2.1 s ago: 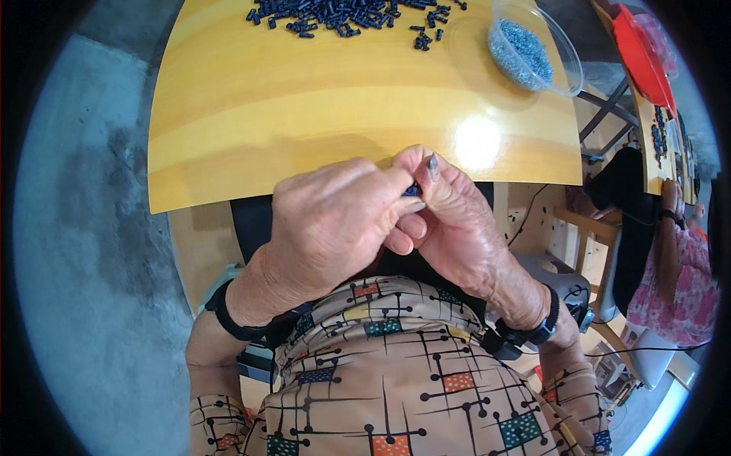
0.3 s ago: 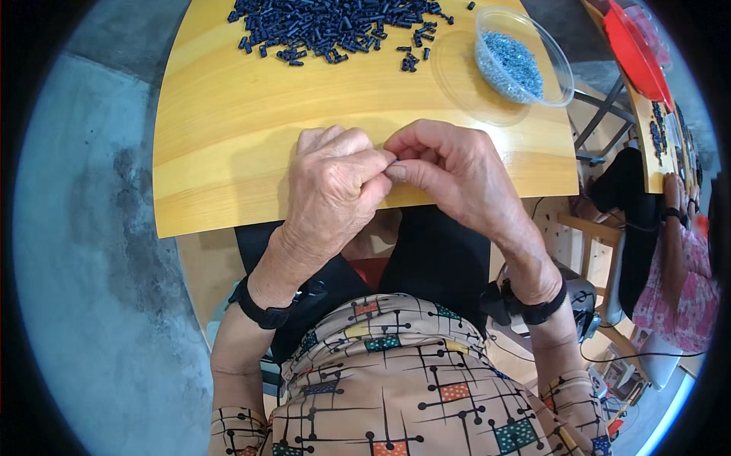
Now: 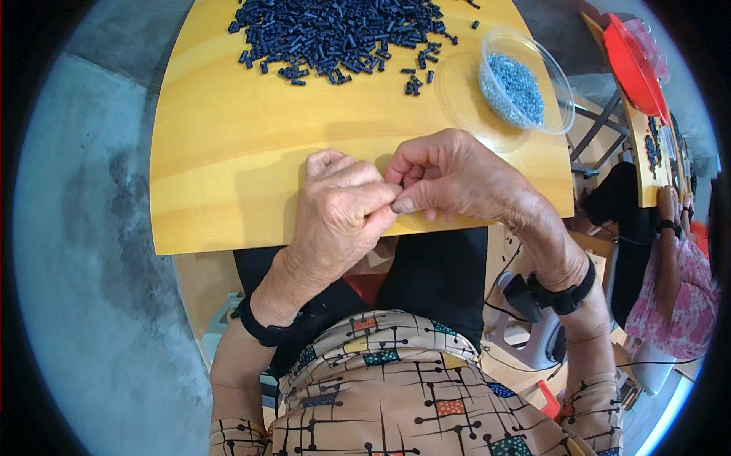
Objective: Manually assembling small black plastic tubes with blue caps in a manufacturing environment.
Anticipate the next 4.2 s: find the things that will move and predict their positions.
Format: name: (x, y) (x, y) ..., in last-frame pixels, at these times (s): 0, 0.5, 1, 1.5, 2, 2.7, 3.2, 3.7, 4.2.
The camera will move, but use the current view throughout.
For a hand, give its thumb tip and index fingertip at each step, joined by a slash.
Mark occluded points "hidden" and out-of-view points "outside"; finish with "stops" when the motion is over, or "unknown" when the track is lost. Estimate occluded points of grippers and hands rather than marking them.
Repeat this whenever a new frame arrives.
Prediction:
left hand: (395, 205)/(391, 200) (393, 210)/(395, 203) (389, 208)/(397, 200) (428, 214)/(404, 209) (316, 110)/(308, 104) (328, 85)/(328, 78) (343, 107)/(337, 103) (327, 93)/(329, 85) (315, 83)/(318, 80)
right hand: (398, 207)/(397, 194) (411, 217)/(403, 201) (411, 214)/(401, 198) (425, 207)/(433, 199) (624, 111)/(614, 107) (565, 143)/(562, 124) (416, 101)/(419, 85) (397, 90)/(399, 75) (421, 143)/(416, 130)

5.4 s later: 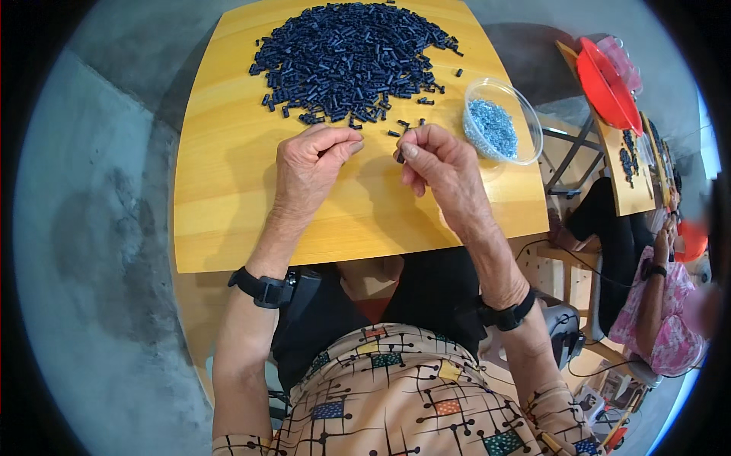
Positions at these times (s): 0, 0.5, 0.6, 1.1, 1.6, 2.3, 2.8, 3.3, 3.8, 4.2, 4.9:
small black plastic tube: (401, 156) (401, 187) (400, 181) (380, 197) (366, 169) (348, 167) (353, 182) (364, 192) (372, 195) (379, 199) (397, 202)
small black plastic plug with blue tip: (355, 127) (375, 143) (380, 148) (380, 146) (380, 146) (384, 151) (382, 173) (386, 159) (390, 147) stops
left hand: (357, 145)/(356, 139) (382, 152)/(382, 142) (374, 149)/(376, 138) (376, 199)/(375, 188) (362, 169)/(369, 165) (338, 164)/(352, 161) (336, 175)/(354, 172) (359, 185)/(372, 182) (370, 187)/(381, 191) (378, 195)/(383, 191) (398, 204)/(403, 189)
right hand: (406, 143)/(403, 145) (403, 175)/(401, 180) (403, 171)/(400, 172) (382, 181)/(381, 172) (402, 152)/(403, 141) (388, 142)/(384, 145) (391, 163)/(378, 165) (389, 151)/(393, 142) (491, 127)/(491, 120) (489, 120)/(490, 119) (519, 112)/(501, 111)

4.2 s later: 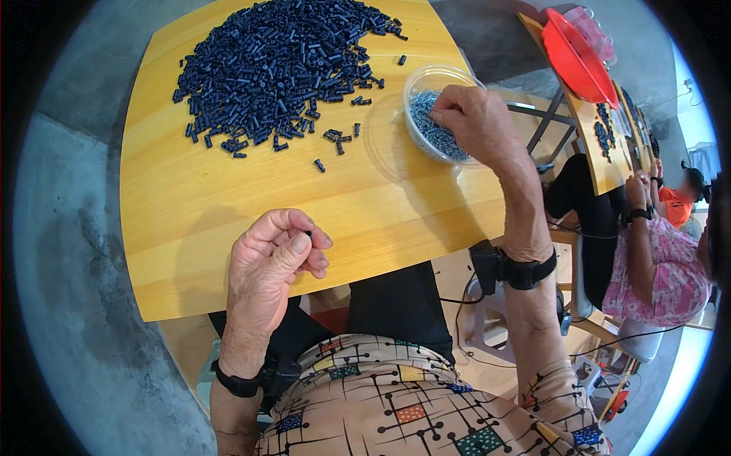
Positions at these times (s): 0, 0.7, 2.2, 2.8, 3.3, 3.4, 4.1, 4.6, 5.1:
small black plastic tube: (308, 234) (326, 237) (305, 292) (299, 281) stops
small metal spring: hidden (449, 123) (323, 291) (328, 265) (325, 265) (322, 268) (318, 278) (315, 275) (313, 280)
left hand: (303, 233)/(311, 225) (323, 244)/(330, 222) (294, 297)/(296, 281) (283, 285)/(299, 268) (290, 282)/(302, 265) (292, 282)/(302, 267) (291, 288)/(298, 271) (294, 288)/(300, 275) (287, 286)/(295, 274)
right hand: (438, 112)/(440, 110) (467, 108)/(442, 111) (331, 281)/(313, 278) (336, 257)/(317, 258) (329, 259)/(317, 250) (327, 263)/(319, 255) (320, 278)/(316, 266) (316, 273)/(314, 265) (312, 281)/(306, 269)

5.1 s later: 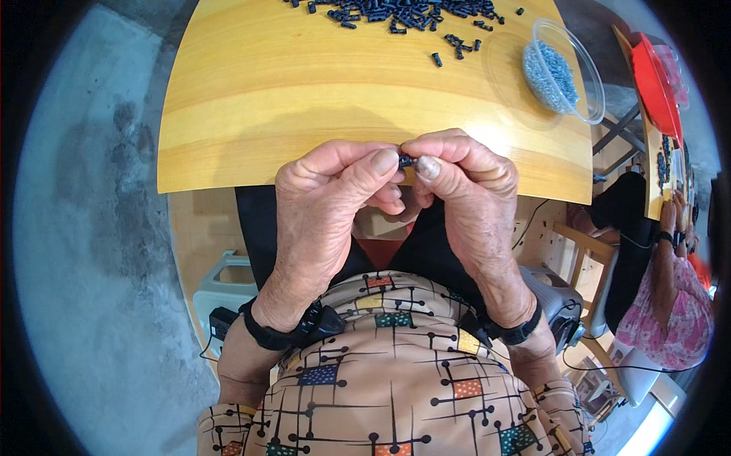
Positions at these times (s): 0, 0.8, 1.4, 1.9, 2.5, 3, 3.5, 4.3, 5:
small black plastic tube: (404, 161) (408, 179) (388, 162) (370, 139) (367, 140) (374, 150) (383, 167) (386, 189) (390, 185)
small black plastic plug with blue tip: (436, 59) (436, 59) (436, 59) (425, 82) (409, 116) (391, 148) (394, 168) (398, 193) (398, 191)
left hand: (385, 156)/(392, 152) (392, 171)/(399, 167) (375, 161)/(385, 158) (343, 132)/(363, 128) (342, 134)/(362, 130) (354, 141)/(366, 137) (366, 154)/(375, 150) (373, 170)/(376, 175) (377, 166)/(385, 167)
right hand: (415, 161)/(410, 148) (419, 162)/(402, 146) (396, 147)/(386, 136) (441, 56)/(447, 53) (425, 106)/(404, 106) (406, 140)/(394, 133) (397, 171)/(397, 159) (403, 205)/(407, 183) (396, 193)/(403, 177)

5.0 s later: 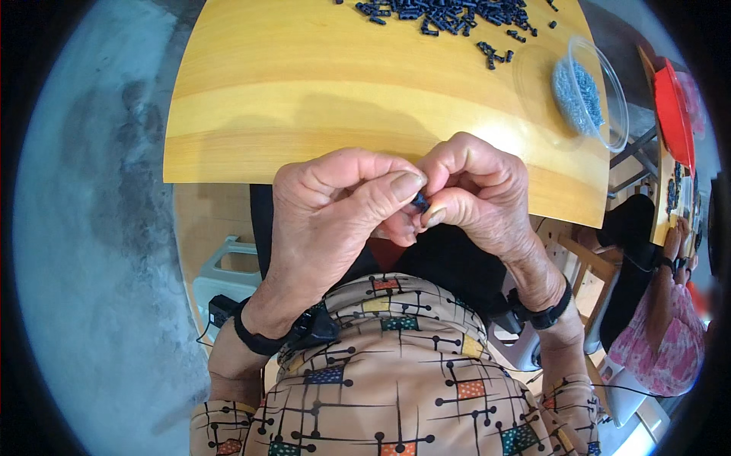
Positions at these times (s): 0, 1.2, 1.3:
small black plastic plug with blue tip: (424, 205) (439, 218) (441, 219)
left hand: (406, 179)/(413, 179) (428, 205)/(426, 195) (430, 208)/(427, 198)
right hand: (422, 209)/(429, 191) (443, 243)/(422, 191) (443, 245)/(423, 193)

